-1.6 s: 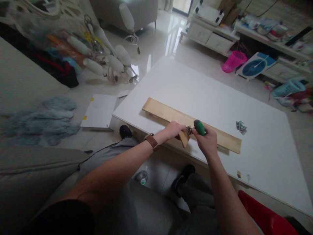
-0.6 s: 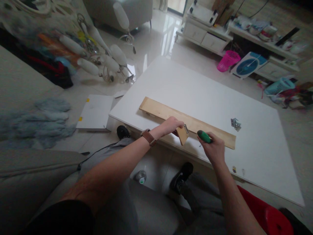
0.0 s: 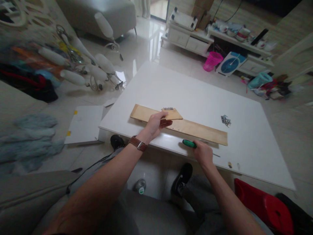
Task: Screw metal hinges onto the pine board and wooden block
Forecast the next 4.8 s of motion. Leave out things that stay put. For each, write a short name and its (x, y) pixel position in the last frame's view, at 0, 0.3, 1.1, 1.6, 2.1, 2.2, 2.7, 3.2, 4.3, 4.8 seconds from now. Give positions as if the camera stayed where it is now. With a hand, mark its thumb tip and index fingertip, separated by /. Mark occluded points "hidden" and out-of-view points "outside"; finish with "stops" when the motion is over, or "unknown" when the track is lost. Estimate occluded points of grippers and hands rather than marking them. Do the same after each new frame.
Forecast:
green-handled screwdriver: (194, 146) (194, 145) (201, 130) (193, 130) (200, 128) (200, 129) (203, 127) (202, 128) (206, 125) (202, 122)
small wooden block with metal hinge: (172, 114) (174, 113) (183, 123) (177, 132) (174, 128) (175, 129) (173, 129) (173, 125) stops
left hand: (169, 112)/(167, 114) (175, 116)/(171, 120) (176, 122)/(169, 128) (177, 129)/(174, 130) (175, 126)/(170, 128) (174, 128)/(171, 129) (170, 130)/(172, 130) (169, 131)/(170, 128) (172, 131)/(172, 131) (173, 133)/(174, 132)
right hand: (196, 146)/(192, 145) (192, 143)/(190, 142) (193, 125)/(189, 128) (186, 127)/(184, 133) (193, 124)/(191, 128) (195, 124)/(192, 127) (197, 124)/(194, 126) (196, 124)/(194, 127) (200, 122)/(200, 122) (195, 121)/(197, 119)

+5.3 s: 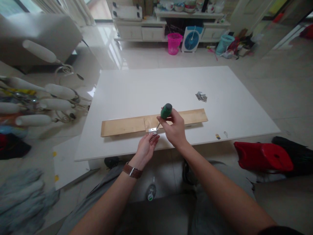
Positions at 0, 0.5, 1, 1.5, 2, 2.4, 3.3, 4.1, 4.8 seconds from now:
green-handled screwdriver: (165, 114) (164, 115) (162, 115) (160, 113) (161, 112) (160, 112) (158, 112) stops
left hand: (154, 133)/(153, 133) (154, 133)/(153, 133) (154, 133)/(154, 133) (155, 133)/(154, 133) (152, 134)/(148, 135) (155, 126)/(156, 121) (160, 126)/(160, 124) (157, 131)/(158, 125) (156, 131)/(159, 128)
right hand: (158, 116)/(159, 113) (157, 117)/(159, 114) (156, 118)/(156, 112) (158, 120)/(160, 107) (159, 118)/(164, 105) (159, 118)/(163, 106) (155, 119)/(160, 108) stops

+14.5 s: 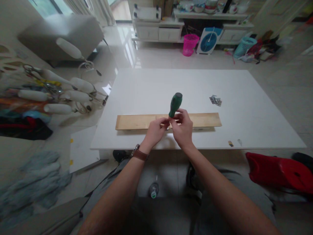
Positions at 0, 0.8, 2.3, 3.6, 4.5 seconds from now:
green-handled screwdriver: (174, 108) (174, 106) (183, 102) (183, 118) (187, 136)
left hand: (168, 124)/(172, 124) (168, 124)/(172, 124) (168, 128)/(171, 125) (171, 124)/(170, 126) (161, 122)/(164, 120)
right hand: (170, 118)/(173, 111) (170, 117)/(173, 111) (176, 114)/(181, 107) (171, 123)/(173, 123) (190, 138)/(188, 138)

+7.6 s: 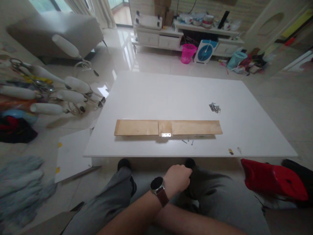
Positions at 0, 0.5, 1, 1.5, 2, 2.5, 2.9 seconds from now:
green-handled screwdriver: hidden (157, 175) (185, 116) (175, 117) (173, 116) stops
left hand: (187, 178)/(188, 179) (159, 132)/(160, 129) (159, 134)/(154, 136) (162, 139)/(164, 136) (165, 142)/(164, 139) stops

